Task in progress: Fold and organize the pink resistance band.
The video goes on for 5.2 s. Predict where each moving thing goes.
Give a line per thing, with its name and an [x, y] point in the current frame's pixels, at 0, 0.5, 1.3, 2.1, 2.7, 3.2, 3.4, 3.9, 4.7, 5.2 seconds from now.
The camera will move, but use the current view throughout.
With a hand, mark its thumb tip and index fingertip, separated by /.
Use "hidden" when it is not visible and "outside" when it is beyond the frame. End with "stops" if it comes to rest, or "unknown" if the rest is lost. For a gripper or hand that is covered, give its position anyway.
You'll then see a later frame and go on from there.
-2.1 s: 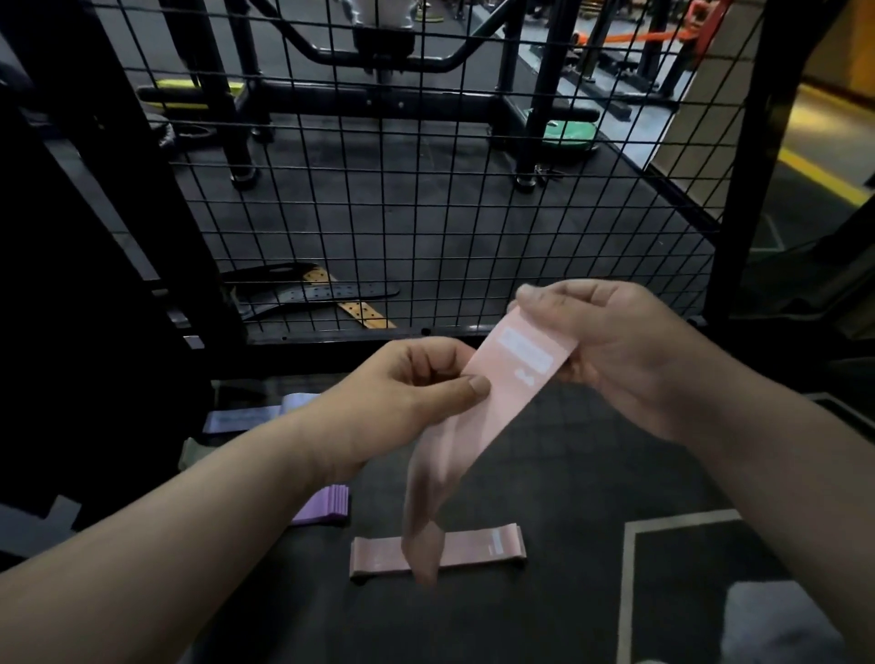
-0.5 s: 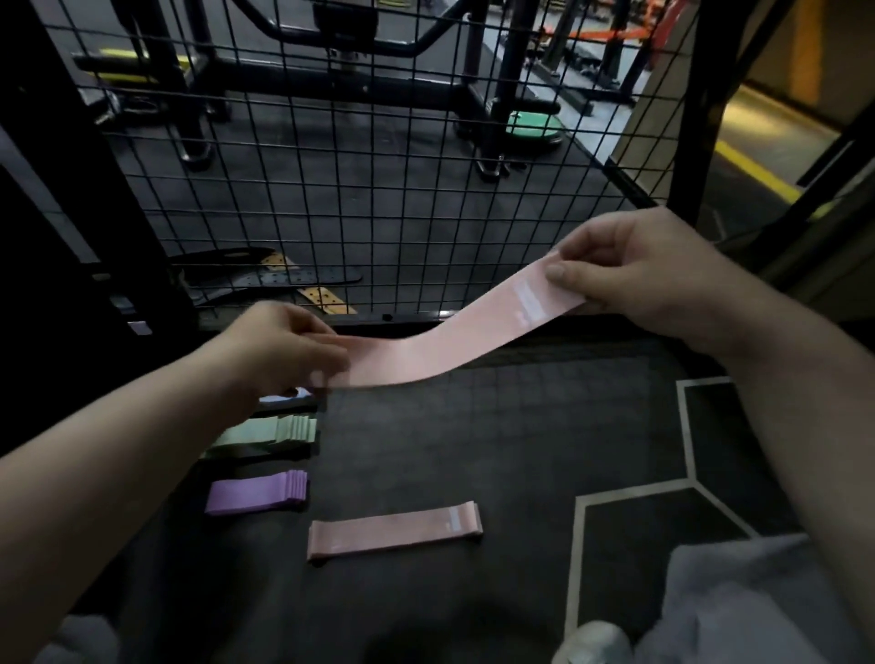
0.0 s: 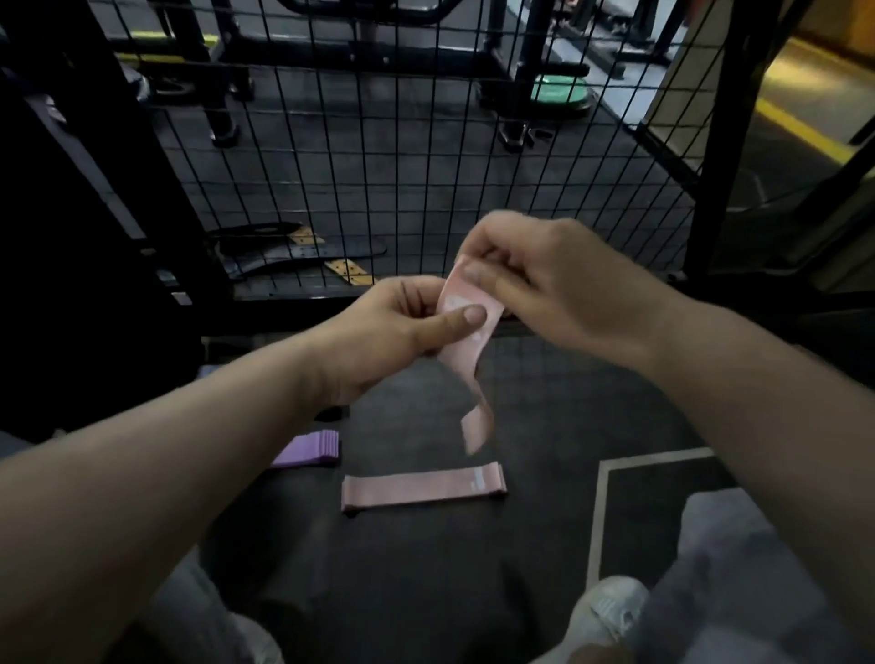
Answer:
pink resistance band: [466, 353] [424, 419] [418, 486] [427, 487] [427, 488] [424, 489] [425, 491] [422, 488] hidden hidden
stack of pink resistance bands: [422, 486] [422, 486] [422, 486] [422, 466] [420, 467] [418, 471] [417, 474] [412, 469] [465, 459] [444, 460]
left hand: [478, 319]/[475, 332] [381, 457]/[366, 455] [349, 479]/[353, 474] [369, 492]/[364, 467] [377, 506]/[375, 475] [353, 487]/[338, 489] [355, 493]/[349, 495] [365, 484]/[351, 487] [459, 470]/[448, 464] [494, 462]/[483, 466]
right hand: [468, 267]/[465, 270] [485, 367]/[482, 373] [490, 470]/[488, 470] [482, 495]/[488, 456] [473, 493]/[485, 454] [488, 482]/[505, 477] [487, 482]/[504, 477] [444, 496]/[444, 486] [493, 474]/[505, 474] [496, 481]/[496, 478]

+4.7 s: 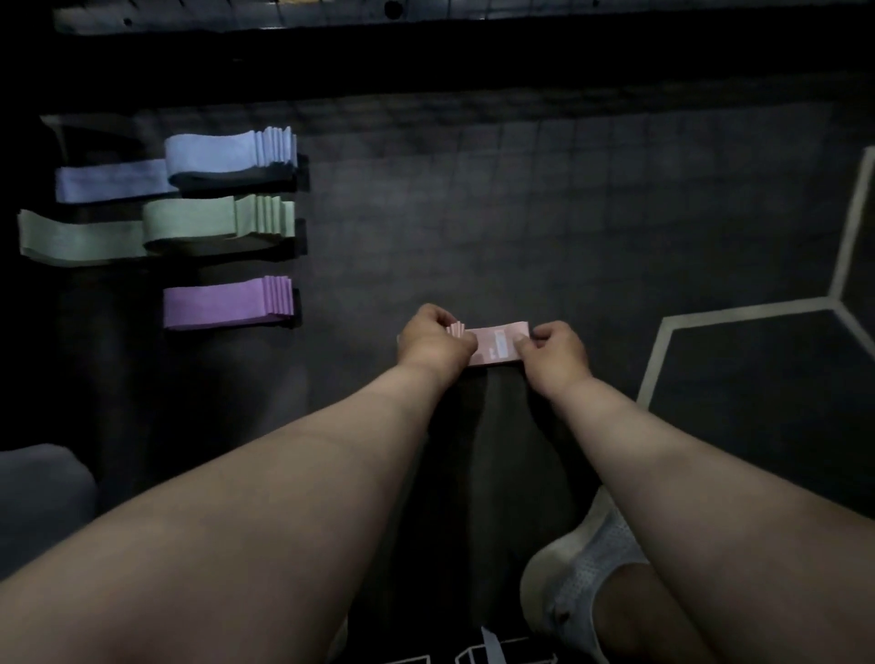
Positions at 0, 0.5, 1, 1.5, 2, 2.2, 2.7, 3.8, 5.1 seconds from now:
stack of pink resistance bands: [487, 344] [443, 349] [499, 340] [470, 347] [470, 349] [474, 354] [475, 362] [403, 241] hidden
left hand: [471, 333]/[457, 326] [523, 323]/[506, 325] [489, 333]/[489, 334] [430, 346]/[434, 333] [431, 362]/[427, 336] [438, 370]/[433, 347] [438, 368]/[444, 342] [342, 267]/[322, 206] unknown
right hand: [518, 335]/[535, 333] [522, 343]/[522, 341] [493, 344]/[526, 335] [497, 347]/[522, 333] [497, 350]/[515, 329] [501, 361]/[509, 340] [505, 379]/[515, 360] [504, 254]/[463, 233] unknown

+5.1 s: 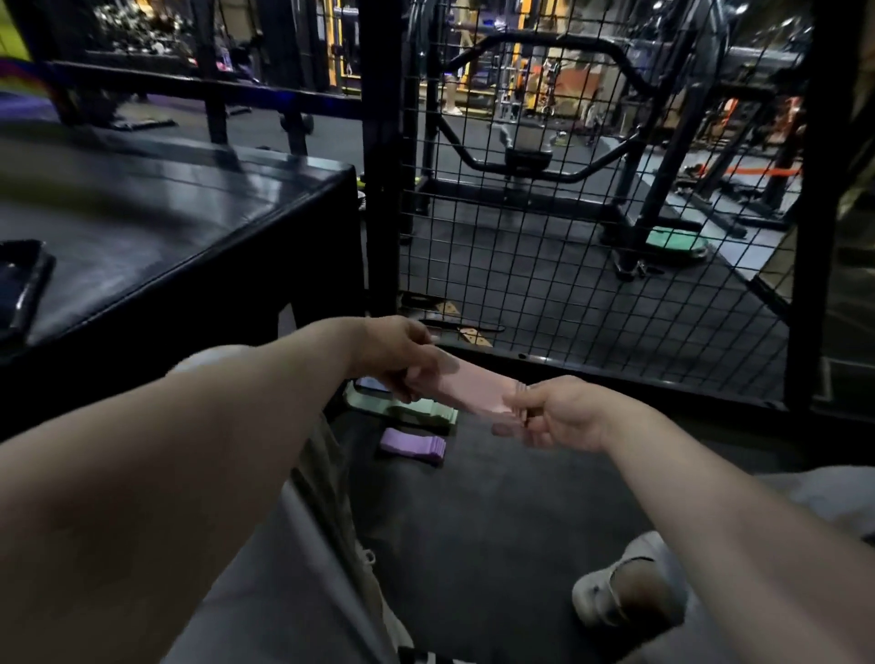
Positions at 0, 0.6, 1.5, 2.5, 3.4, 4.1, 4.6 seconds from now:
stack of pink resistance bands: [468, 385] [425, 473] [407, 488] [412, 489] [411, 486] [403, 479] [412, 485]
left hand: [447, 368]/[435, 364] [399, 450]/[384, 450] [379, 468]/[370, 470] [402, 483]/[387, 455] [405, 487]/[395, 459] [406, 477]/[385, 447] [401, 475]/[397, 470]
right hand: [502, 402]/[499, 407] [446, 475]/[450, 480] [425, 475]/[439, 477] [430, 477]/[443, 475] [429, 477]/[441, 474] [415, 467]/[437, 468] [426, 475]/[436, 480]

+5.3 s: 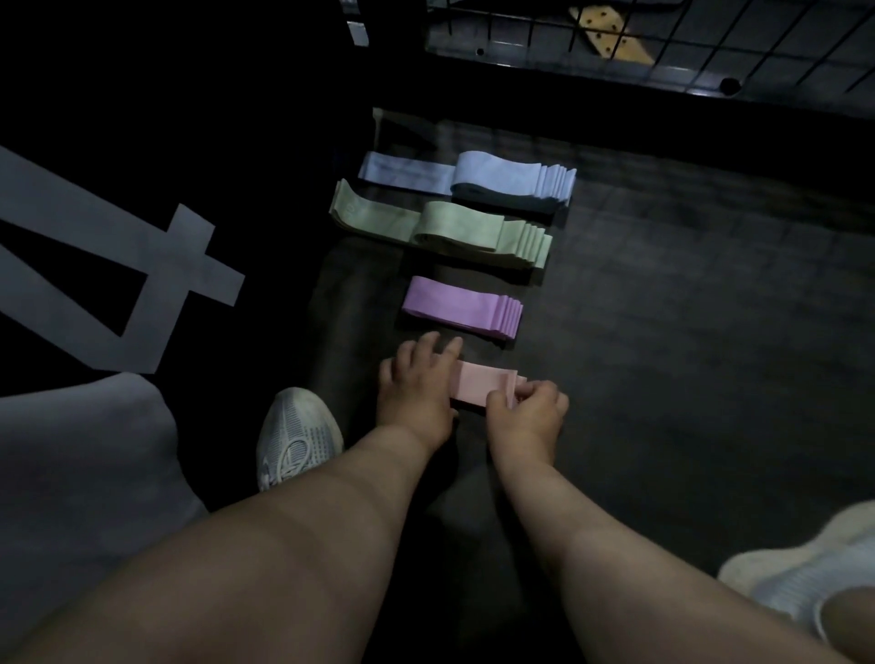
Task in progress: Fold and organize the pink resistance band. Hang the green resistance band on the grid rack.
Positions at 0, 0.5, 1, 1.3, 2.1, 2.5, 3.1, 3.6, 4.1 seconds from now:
stack of green resistance bands: [443, 227] [443, 227] [443, 227] [443, 227] [443, 227] [443, 227] [471, 232] [473, 229] [487, 225]
left hand: [455, 402]/[454, 333] [468, 385]/[477, 349] [466, 387]/[473, 340] [467, 399]/[475, 338] [420, 217]/[431, 201] [428, 204]/[423, 199] [465, 229]/[461, 198] [459, 244]/[468, 199] [484, 232]/[481, 207]
right hand: [499, 391]/[519, 387] [494, 410]/[502, 364] [478, 435]/[492, 377] [467, 425]/[484, 369] [518, 270]/[517, 253] [503, 198]/[520, 207] [510, 235]/[521, 232] [507, 249]/[518, 223] [507, 235]/[530, 209]

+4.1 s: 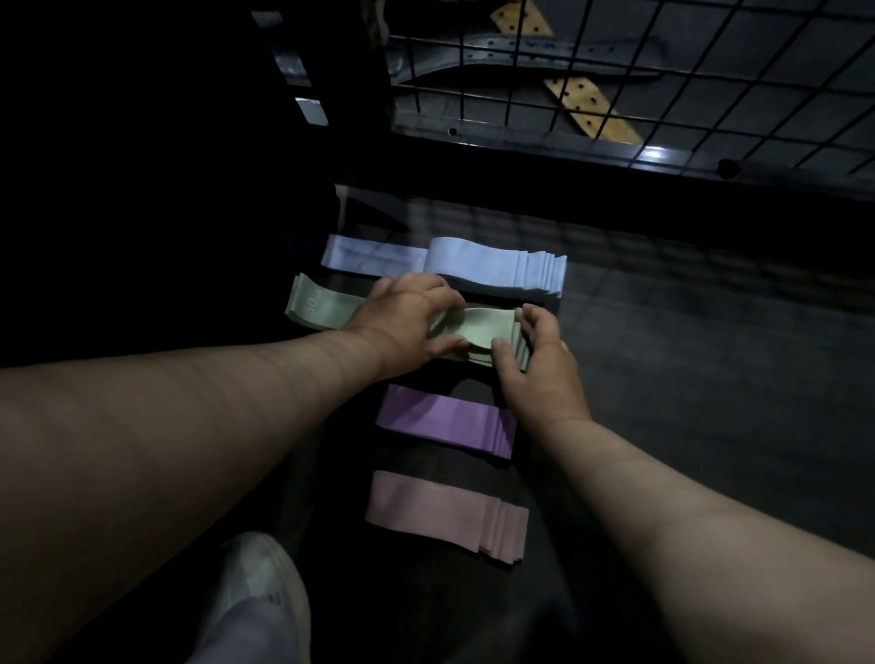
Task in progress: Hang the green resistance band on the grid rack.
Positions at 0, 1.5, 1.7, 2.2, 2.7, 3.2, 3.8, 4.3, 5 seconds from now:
stack of green resistance bands: [472, 329] [439, 331] [440, 330] [457, 337] [489, 348] [500, 344] [475, 342] [469, 355] [468, 351]
left hand: [468, 338]/[464, 306] [326, 326]/[332, 279] [334, 328]/[337, 284] [392, 314]/[393, 304] [510, 322]/[486, 325] [473, 324]/[487, 325] [423, 345]/[439, 314] [420, 361]/[439, 324] [421, 358]/[448, 327]
right hand: [495, 340]/[519, 306] [510, 340]/[540, 338] [510, 339]/[541, 337] [510, 339]/[539, 337] [502, 343]/[533, 338] [494, 341]/[531, 343] [484, 350]/[521, 332] [480, 384]/[503, 338] [480, 381]/[493, 313]

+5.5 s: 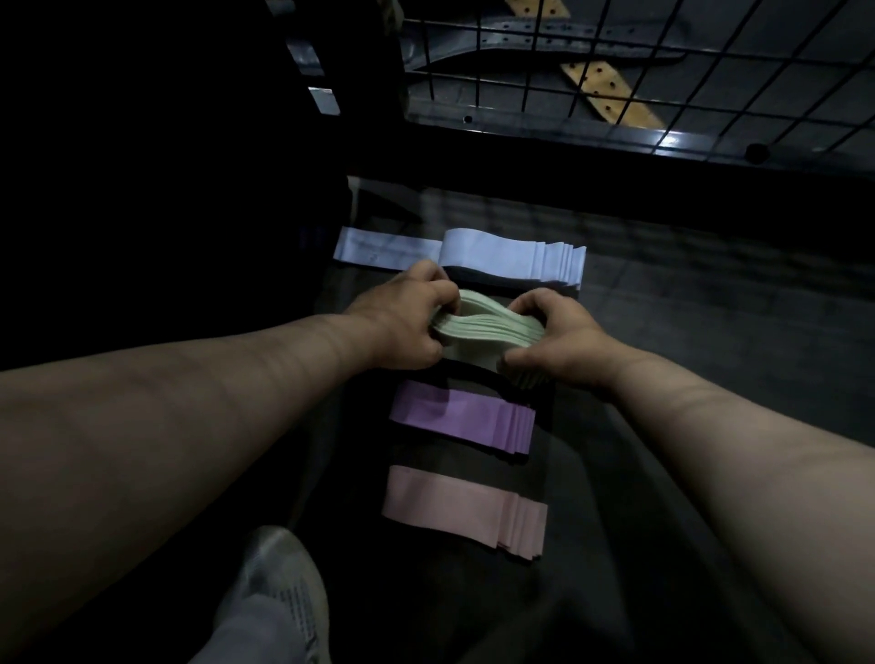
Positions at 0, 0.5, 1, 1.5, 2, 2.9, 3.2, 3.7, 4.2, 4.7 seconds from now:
stack of green resistance bands: [483, 330] [497, 333] [508, 338] [511, 336] [507, 336] [501, 345] [499, 342] [503, 339] [515, 338] [507, 331]
left hand: [439, 344]/[459, 313] [452, 345]/[468, 318] [469, 355]/[474, 328] [472, 363]/[481, 333] [472, 363]/[479, 332] [471, 362]/[476, 333] [469, 359]/[470, 326] [469, 355]/[468, 328] [483, 361]/[479, 323] [488, 359]/[471, 320]
right hand: [502, 363]/[508, 320] [516, 385]/[523, 299] [549, 338]/[531, 305] [546, 328]/[556, 312] [526, 340]/[522, 275] [518, 332]/[518, 299] [521, 324]/[526, 298] [536, 325]/[537, 301] [566, 342]/[545, 326] [526, 369]/[535, 340]

